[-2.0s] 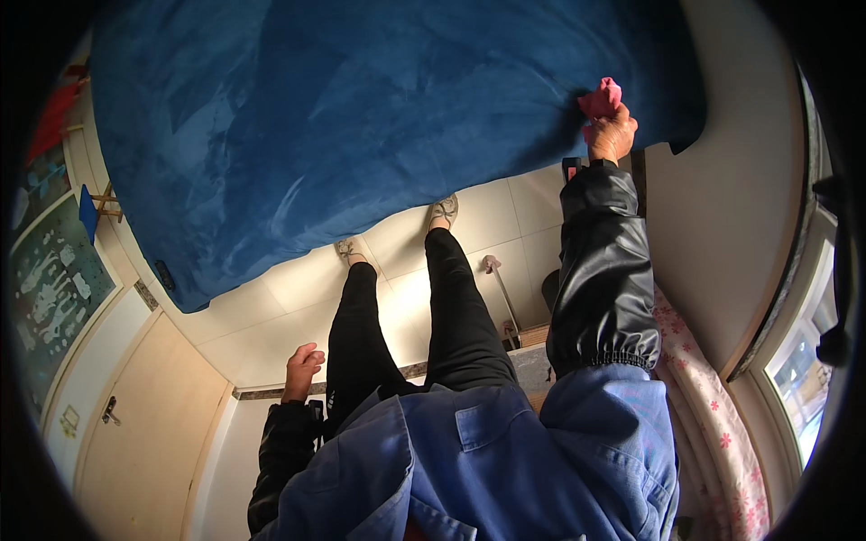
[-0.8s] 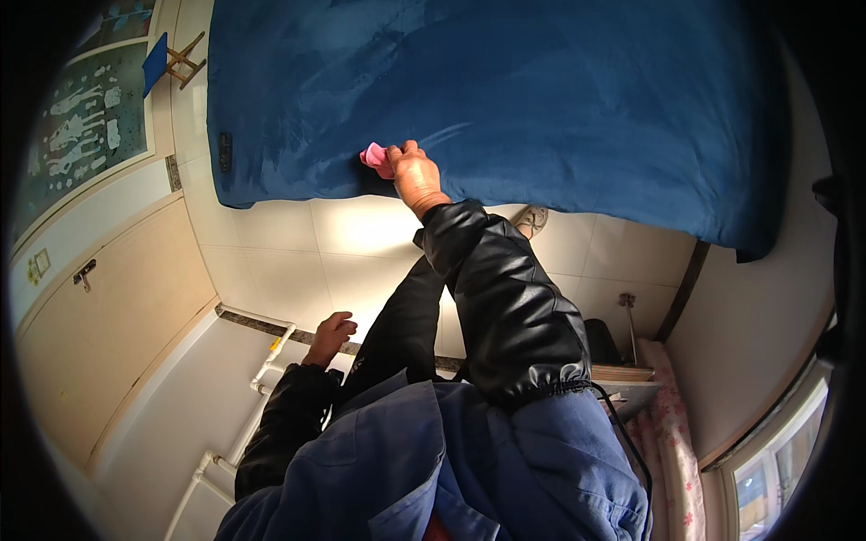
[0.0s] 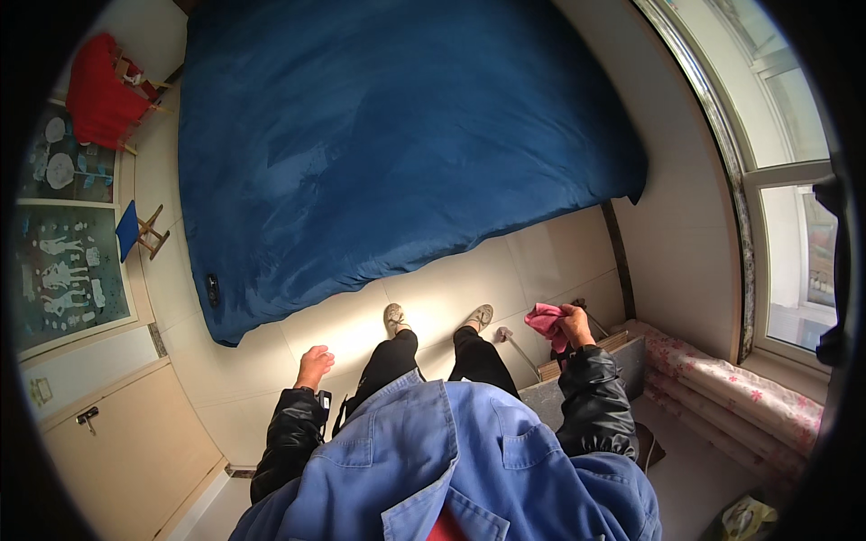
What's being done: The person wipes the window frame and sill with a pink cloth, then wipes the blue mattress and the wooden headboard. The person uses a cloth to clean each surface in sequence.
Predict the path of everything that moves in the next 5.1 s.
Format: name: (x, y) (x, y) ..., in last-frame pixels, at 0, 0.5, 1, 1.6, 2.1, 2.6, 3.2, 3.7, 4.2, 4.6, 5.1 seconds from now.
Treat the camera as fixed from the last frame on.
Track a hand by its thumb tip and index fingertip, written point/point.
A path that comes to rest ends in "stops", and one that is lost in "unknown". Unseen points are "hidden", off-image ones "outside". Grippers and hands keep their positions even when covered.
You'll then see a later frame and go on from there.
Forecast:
pink cleaning cloth: (547, 322) (610, 327) (667, 287) (740, 247) (724, 163) (733, 208) (741, 238) (746, 260) (730, 185) (737, 219) (728, 181)
left hand: (330, 353)/(330, 347) (405, 320)/(401, 312) (420, 275)/(419, 275) (505, 209)/(500, 208) (513, 265)/(511, 269) (531, 278)/(532, 281) (536, 267)/(534, 267) (525, 281)/(527, 286) (519, 284)/(519, 288) (526, 292)/(525, 295) (541, 288)/(541, 291)
right hand: (562, 316)/(559, 305) (613, 332)/(612, 319) (666, 296)/(674, 284) (740, 258)/(745, 247) (717, 167)/(722, 154) (725, 217)/(731, 206) (737, 246)/(740, 236) (736, 253)/(741, 245) (725, 197)/(728, 185) (731, 223)/(735, 214) (721, 188)/(725, 177)

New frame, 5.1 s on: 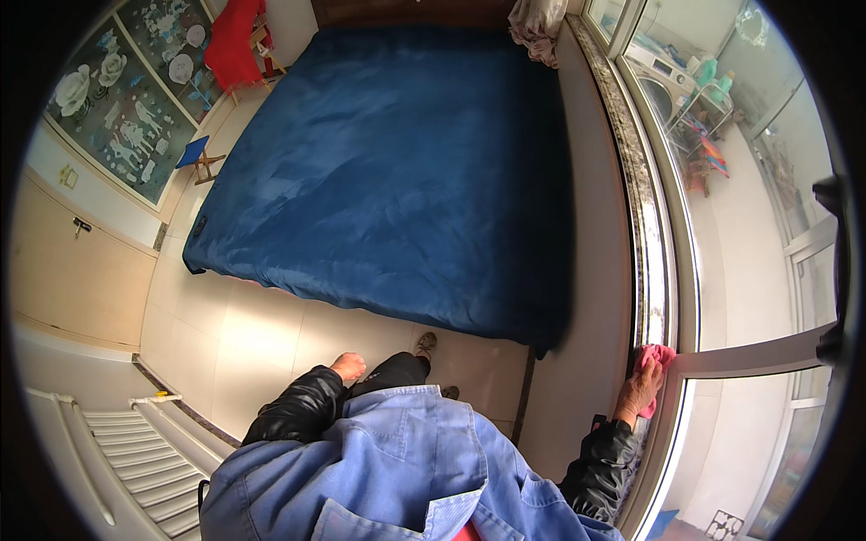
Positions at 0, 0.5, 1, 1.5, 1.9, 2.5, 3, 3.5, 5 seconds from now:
pink cleaning cloth: (654, 362) (658, 319) (656, 294) (655, 246) (649, 192) (661, 265) (653, 385) (632, 414) (636, 295)
left hand: (364, 366)/(363, 369) (382, 345)/(382, 348) (385, 321)/(386, 323) (395, 326)/(395, 330) (398, 354)/(398, 360) (404, 347)/(403, 347) (384, 369)/(384, 369) (402, 351)/(403, 351) (424, 373)/(425, 371)
right hand: (640, 368)/(651, 356) (648, 321)/(655, 311) (649, 297)/(654, 288) (644, 249)/(652, 234) (638, 195)/(639, 183) (649, 274)/(656, 259) (642, 393)/(653, 375) (620, 420)/(631, 407) (627, 300)/(628, 286)

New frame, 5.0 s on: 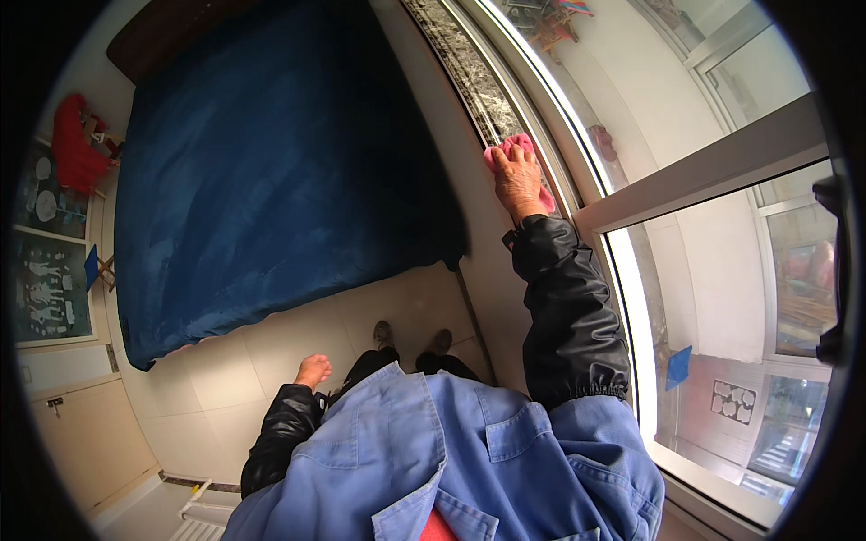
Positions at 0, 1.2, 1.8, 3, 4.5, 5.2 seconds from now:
pink cleaning cloth: (511, 156) (528, 188) hidden (144, 418) (95, 428) (77, 398)
left hand: (326, 363)/(327, 358) (336, 417)/(335, 418) (312, 437)/(316, 435) (143, 427)/(143, 423) (98, 430)/(99, 424) (77, 395)/(78, 389)
right hand: (502, 168)/(494, 150) (512, 206)/(506, 185) (442, 311)/(439, 309) (132, 407)/(140, 413) (91, 425)/(89, 425) (78, 399)/(72, 392)

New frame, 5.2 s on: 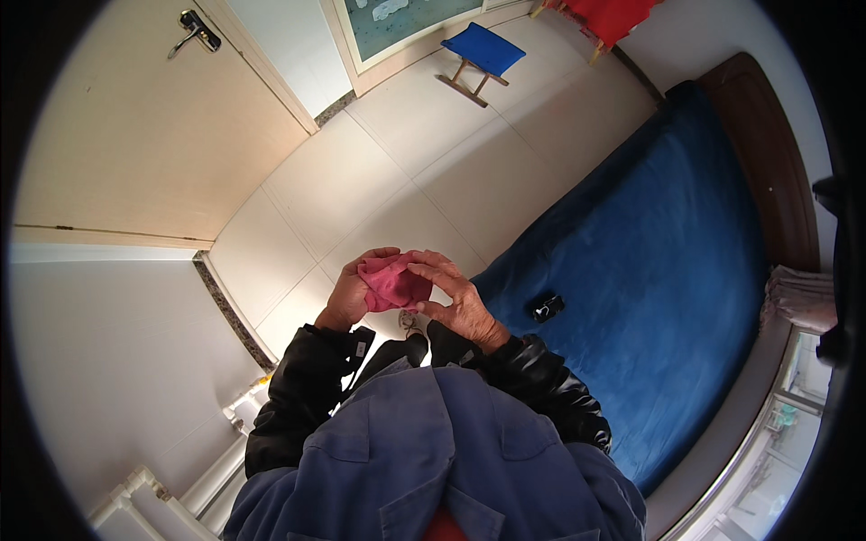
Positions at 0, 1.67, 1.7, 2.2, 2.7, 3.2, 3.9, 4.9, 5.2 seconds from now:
pink cleaning cloth: (391, 283) (590, 42) (597, 40) (649, 58) (690, 75) (716, 85) (748, 80) (766, 75) (777, 96)
left hand: (388, 265)/(397, 249) (589, 53)/(594, 56) (595, 50)/(600, 54) (652, 60)/(650, 69) (677, 52)/(675, 57) (694, 54)/(694, 58) (730, 53)/(733, 55) (752, 60)/(759, 61) (753, 63)/(761, 64)
right hand: (415, 319)/(408, 269) (577, 52)/(597, 44) (584, 48)/(603, 42) (645, 61)/(653, 60) (690, 74)/(692, 77) (718, 84)/(719, 89) (744, 79)/(751, 81) (766, 80)/(766, 74) (775, 98)/(776, 95)

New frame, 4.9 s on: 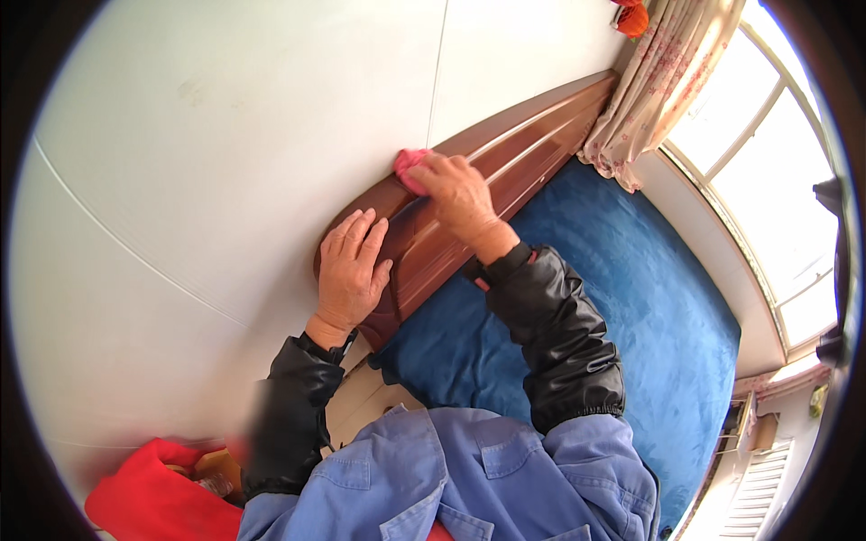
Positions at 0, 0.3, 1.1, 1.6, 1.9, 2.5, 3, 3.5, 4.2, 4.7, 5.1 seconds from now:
pink cleaning cloth: (413, 170) (471, 140) (549, 152) (442, 268) (391, 304) (504, 206) (474, 268) (491, 258) (454, 304) (418, 337) (379, 345)
left hand: (382, 259)/(384, 220) (387, 254)/(394, 211) (354, 353)/(356, 312) (364, 344)/(361, 303) (370, 341)/(361, 301) (358, 344)/(358, 306) (340, 338)/(339, 312) (343, 340)/(335, 311) (356, 326)/(348, 297) (362, 316)/(365, 289) (361, 316)/(376, 290)
right hand: (438, 193)/(414, 173) (479, 160)/(465, 146) (536, 163)/(546, 147) (439, 280)/(449, 257) (387, 328)/(387, 314) (488, 224)/(507, 206) (467, 269)/(474, 257) (492, 255)/(482, 258) (449, 304)/(449, 298) (416, 333)/(414, 331) (373, 374)/(382, 343)

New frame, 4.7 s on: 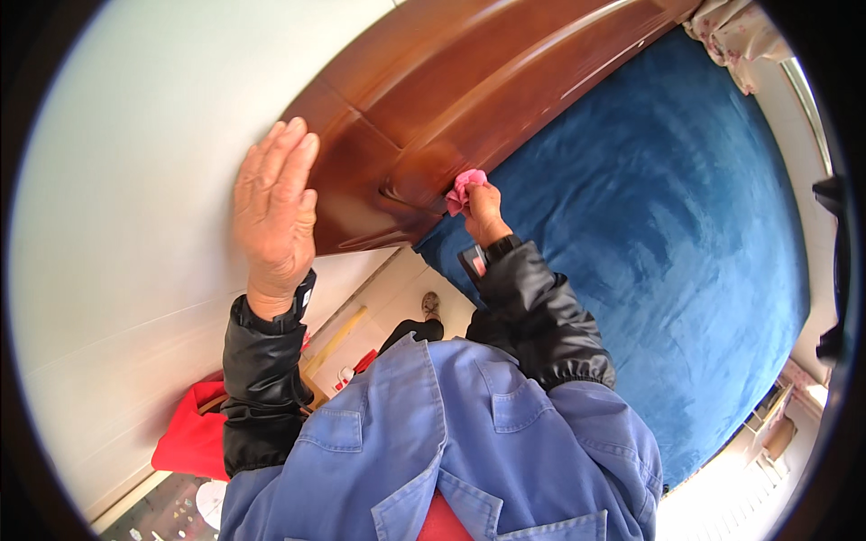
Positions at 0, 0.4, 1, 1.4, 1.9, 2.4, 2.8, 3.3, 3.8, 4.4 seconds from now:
pink cleaning cloth: (465, 191) (384, 209) (417, 237) (396, 244) (279, 201) (425, 228) (448, 255) (481, 144) (558, 56) outside
left hand: (313, 178)/(312, 136) (316, 177)/(322, 136) (322, 177)/(335, 142) (310, 183)/(319, 148) (270, 303)/(261, 287) (277, 330)/(273, 319) (295, 319)/(292, 305) (356, 207)/(336, 163) (367, 181)/(343, 138) (363, 190)/(338, 148)
right hand: (463, 186)/(461, 183) (383, 245)/(381, 207) (402, 239)/(415, 231) (391, 258)/(406, 231) (303, 242)/(270, 214) (416, 236)/(416, 228) (454, 266)/(446, 244) (482, 158)/(494, 125) (555, 80)/(570, 55) outside

